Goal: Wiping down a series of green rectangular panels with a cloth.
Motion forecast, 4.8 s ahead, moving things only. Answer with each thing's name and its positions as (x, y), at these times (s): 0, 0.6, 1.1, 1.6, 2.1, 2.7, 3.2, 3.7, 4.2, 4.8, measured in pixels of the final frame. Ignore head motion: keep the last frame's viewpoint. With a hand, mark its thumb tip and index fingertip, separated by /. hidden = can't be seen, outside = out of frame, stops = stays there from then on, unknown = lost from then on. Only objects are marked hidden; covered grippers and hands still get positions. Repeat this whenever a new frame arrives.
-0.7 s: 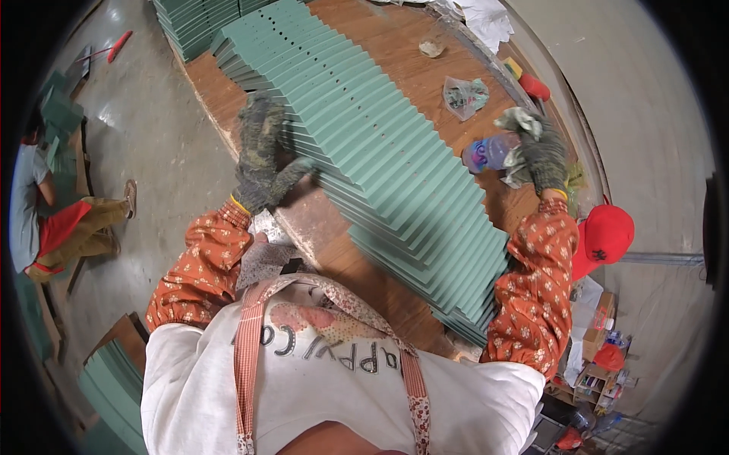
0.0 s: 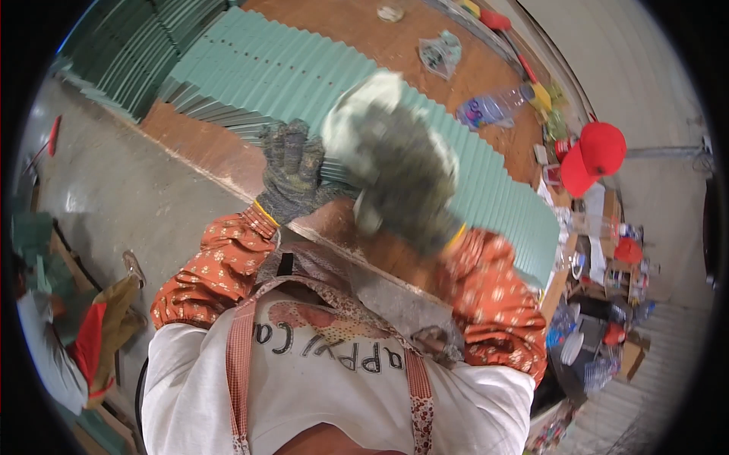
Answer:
white and green stained cloth: (362, 119) (398, 146) (451, 158) (504, 148) (487, 133) (464, 195) (483, 141) (481, 170) (510, 214) (528, 286)
left hand: (344, 187)/(321, 135) (340, 183)/(323, 140) (340, 187)/(314, 138) (357, 196)/(326, 139) (404, 219)/(404, 176) (391, 214)/(388, 174) (433, 250)/(434, 210) (423, 243)/(426, 209) (424, 252)/(425, 210) (423, 244)/(412, 199)
right hand: (360, 183)/(351, 133) (407, 190)/(406, 141) (447, 207)/(454, 168) (494, 185)/(509, 155) (467, 164)/(481, 142) (445, 256)/(448, 216) (473, 176)/(471, 152) (473, 213)/(467, 180) (488, 257)/(495, 232) (525, 301)/(535, 284)

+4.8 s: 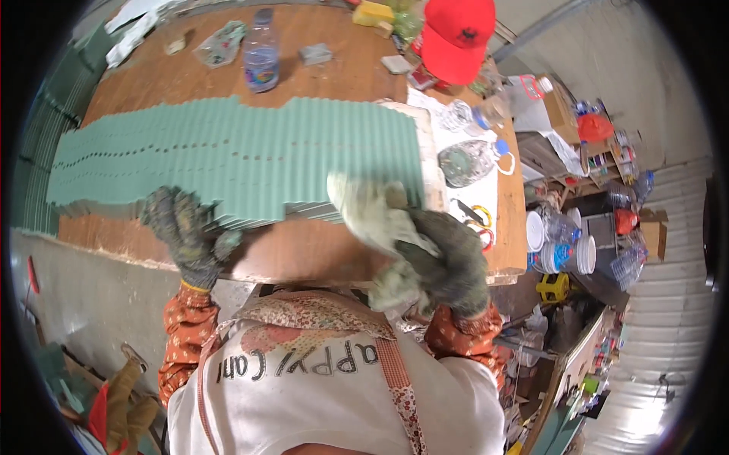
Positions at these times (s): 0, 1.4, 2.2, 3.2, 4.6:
white and green stained cloth: (374, 222) (448, 240) stops
white and green sanding sponge: hidden (482, 179) (258, 100) (239, 59) (264, 103)
left hand: (233, 230)/(184, 194) (216, 222)/(194, 192) (222, 224)/(224, 202) (216, 220)/(218, 203) (232, 237)/(236, 223)
right hand: (402, 245)/(406, 213) (462, 205)/(474, 171) (261, 131)/(264, 83) (237, 94)/(244, 68) (247, 132)/(271, 96)

